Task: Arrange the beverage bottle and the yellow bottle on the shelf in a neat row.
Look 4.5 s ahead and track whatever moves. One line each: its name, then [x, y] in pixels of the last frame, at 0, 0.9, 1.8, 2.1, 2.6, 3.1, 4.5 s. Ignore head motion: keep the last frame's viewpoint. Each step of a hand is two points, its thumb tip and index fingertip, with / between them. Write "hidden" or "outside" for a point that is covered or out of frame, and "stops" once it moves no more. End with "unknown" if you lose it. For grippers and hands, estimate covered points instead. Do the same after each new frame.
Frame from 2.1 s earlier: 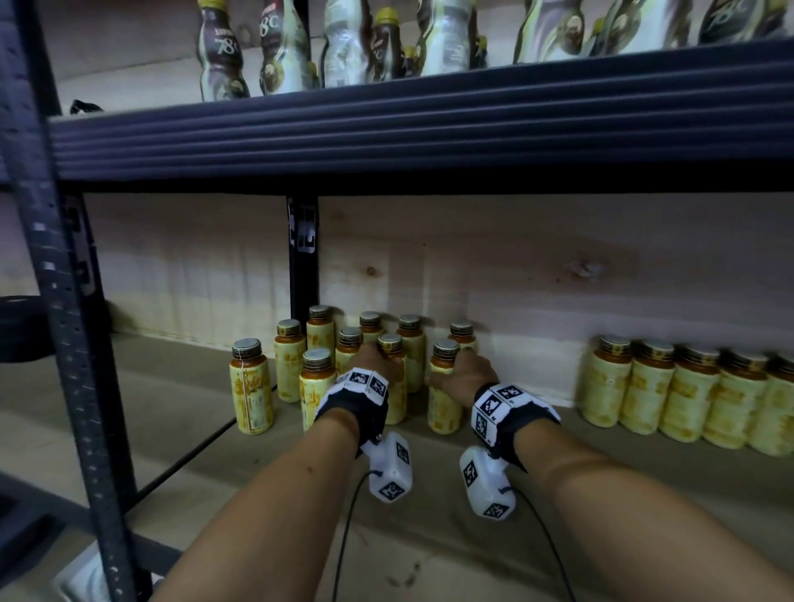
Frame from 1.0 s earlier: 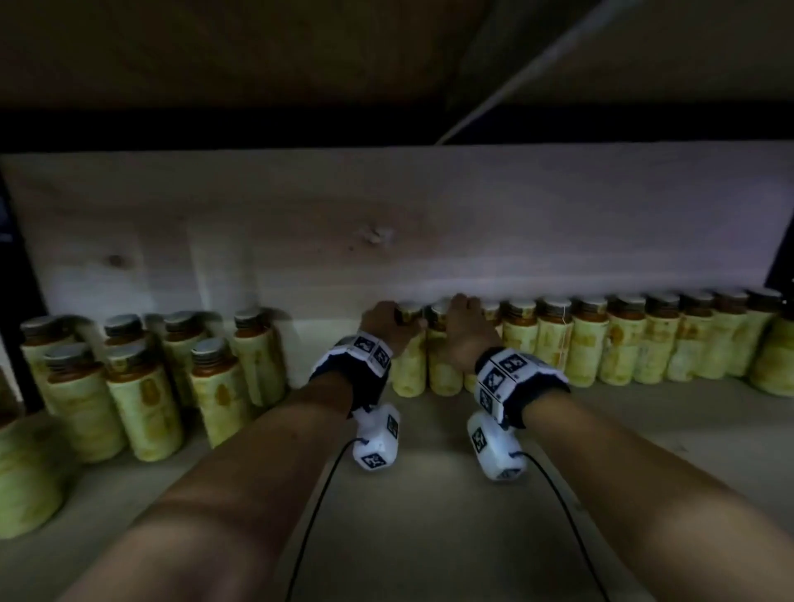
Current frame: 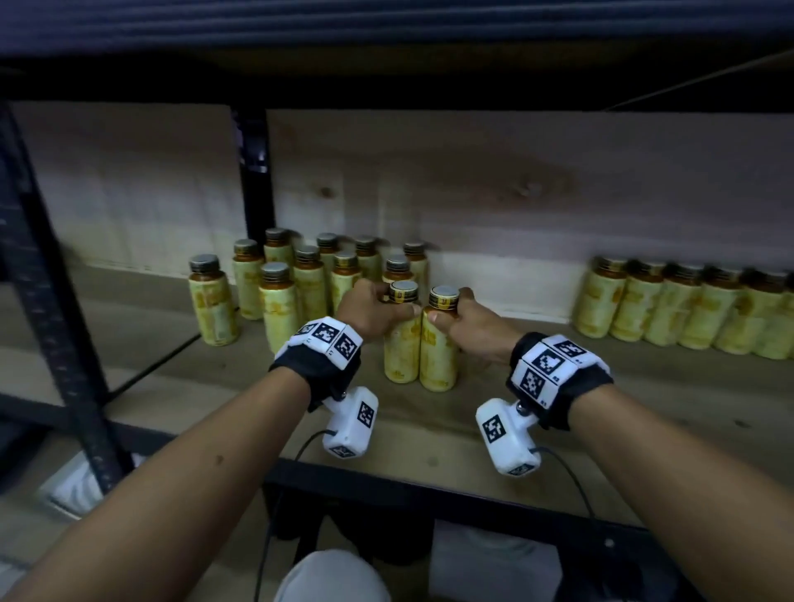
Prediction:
yellow bottle with silver cap: [402, 333] [324, 321] stops
yellow bottle with silver cap: [439, 339] [380, 328] [382, 322] stops
yellow bottle with silver cap: [599, 298] [599, 298] [599, 298] [599, 298] [588, 301] [494, 292] [465, 256]
yellow bottle with silver cap: [636, 302] [636, 302] [636, 302] [636, 302] [628, 302] [548, 303] [523, 270]
left hand: [421, 309]/[408, 299] [340, 293]/[313, 283] [563, 323]/[553, 308] [615, 309]/[597, 289] [604, 279]/[595, 276] [501, 273]/[489, 271] [475, 255]/[443, 236]
right hand: [427, 308]/[444, 298] [369, 298]/[388, 288] [621, 326]/[629, 306] [648, 289]/[671, 263] [626, 291]/[639, 264] [542, 282]/[557, 274] [522, 276]/[541, 247]

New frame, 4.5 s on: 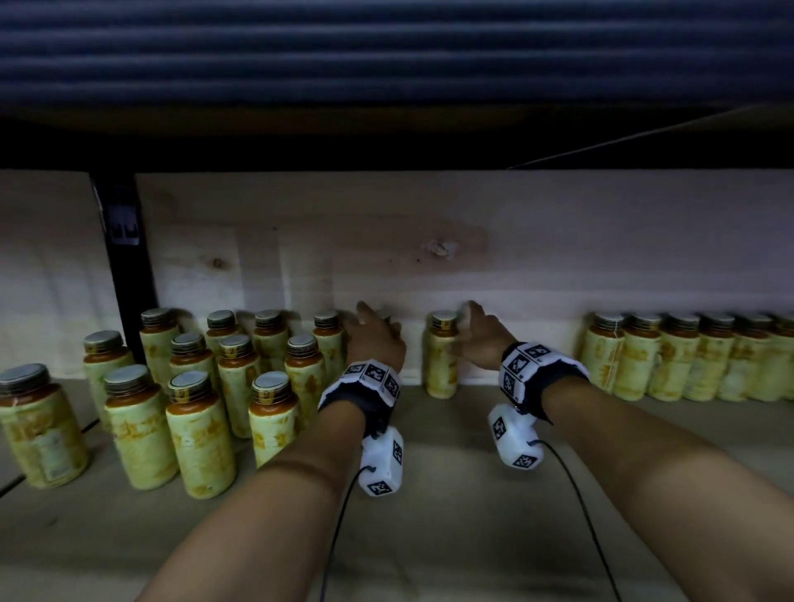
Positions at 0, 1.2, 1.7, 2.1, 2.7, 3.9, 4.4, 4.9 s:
yellow bottle with silver cap: [383, 325] [380, 345] stops
yellow bottle with silver cap: [602, 353] [593, 368] [455, 399] [362, 380] [370, 365] hidden hidden [364, 382]
yellow bottle with silver cap: [636, 356] [625, 372] [501, 403] [444, 394] [441, 388] hidden hidden [443, 370]
yellow bottle with silver cap: [672, 357] [672, 357] [672, 357] [672, 357] [672, 357] [672, 359] [658, 387] [511, 456]
yellow bottle with silver cap: outside outside outside outside outside outside outside [597, 473]
left hand: [393, 324]/[356, 304] [607, 339]/[593, 335] [470, 364]/[454, 366] [376, 359]/[361, 361] [381, 358]/[351, 345] [712, 335]/[684, 342] [685, 358]/[646, 351] [534, 419]/[496, 404]
right hand: [446, 344]/[463, 308] [618, 358]/[641, 330] [490, 395]/[512, 367] [430, 383]/[457, 361] [428, 380]/[453, 354] outside outside [569, 446]/[594, 419]

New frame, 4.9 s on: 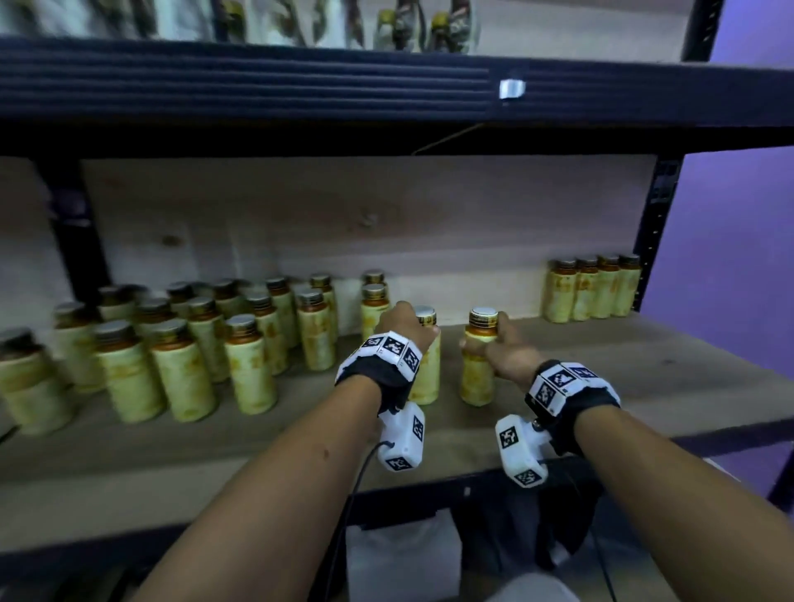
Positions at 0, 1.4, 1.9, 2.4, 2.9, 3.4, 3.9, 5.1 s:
yellow bottle with silver cap: [426, 357] [302, 374] stops
yellow bottle with silver cap: [479, 357] [371, 342] stops
yellow bottle with silver cap: [560, 290] [560, 290] [560, 290] [557, 291] [447, 301] [418, 291] stops
yellow bottle with silver cap: [583, 289] [583, 289] [583, 289] [580, 290] [489, 302] [461, 298] stops
yellow bottle with silver cap: [605, 287] [605, 287] [605, 287] [605, 287] [605, 287] [605, 287] [605, 287] [570, 300]
yellow bottle with silver cap: [625, 284] [625, 284] [625, 284] [625, 284] [625, 284] [625, 284] [625, 284] [596, 303]
left hand: [436, 327]/[413, 323] [391, 275]/[378, 278] [528, 311]/[521, 303] [570, 277]/[563, 268] [448, 284]/[429, 284] [418, 279]/[404, 283] [461, 249]/[444, 234] [587, 284]/[565, 287]
right hand: [459, 340]/[476, 324] [453, 290]/[462, 277] [586, 296]/[595, 288] [569, 285]/[577, 274] [479, 293]/[488, 282] [451, 288]/[463, 275] [521, 267]/[541, 256] [595, 291]/[598, 288]

